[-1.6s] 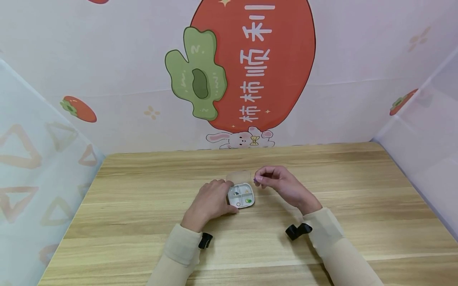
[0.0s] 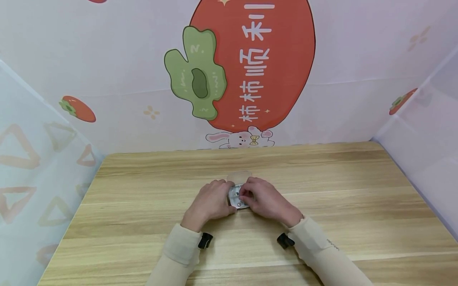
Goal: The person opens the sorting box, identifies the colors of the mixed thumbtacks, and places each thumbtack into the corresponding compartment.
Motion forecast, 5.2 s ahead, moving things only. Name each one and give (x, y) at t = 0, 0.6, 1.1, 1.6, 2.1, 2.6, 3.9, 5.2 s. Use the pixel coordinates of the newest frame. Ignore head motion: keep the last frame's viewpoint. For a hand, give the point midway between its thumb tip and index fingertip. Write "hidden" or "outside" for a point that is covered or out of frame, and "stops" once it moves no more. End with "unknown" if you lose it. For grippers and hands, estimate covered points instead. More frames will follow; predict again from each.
right hand: (236, 200) (236, 202) (236, 202) (236, 203) (237, 200) (245, 192) (255, 184) (255, 188)

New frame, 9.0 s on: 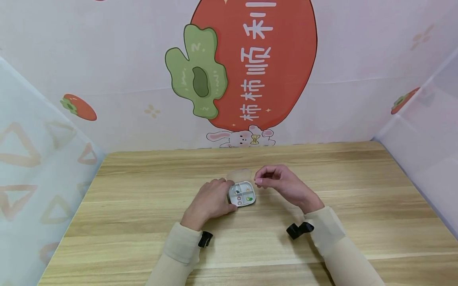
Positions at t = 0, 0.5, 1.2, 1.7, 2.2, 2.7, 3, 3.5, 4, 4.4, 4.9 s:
right hand: (252, 182) (249, 185) (248, 189) (247, 190) (247, 190) (247, 189) (246, 189) (248, 187) (251, 185) (254, 183) (254, 181)

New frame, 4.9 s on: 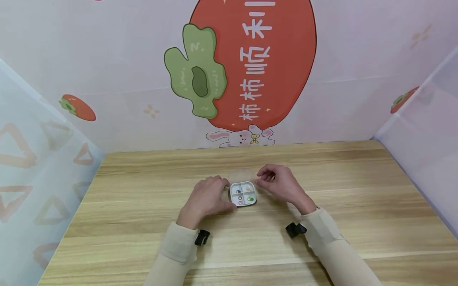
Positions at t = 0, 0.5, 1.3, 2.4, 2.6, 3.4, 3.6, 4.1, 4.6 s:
right hand: (254, 181) (250, 176) (248, 173) (247, 187) (246, 188) (245, 192) (246, 193) stops

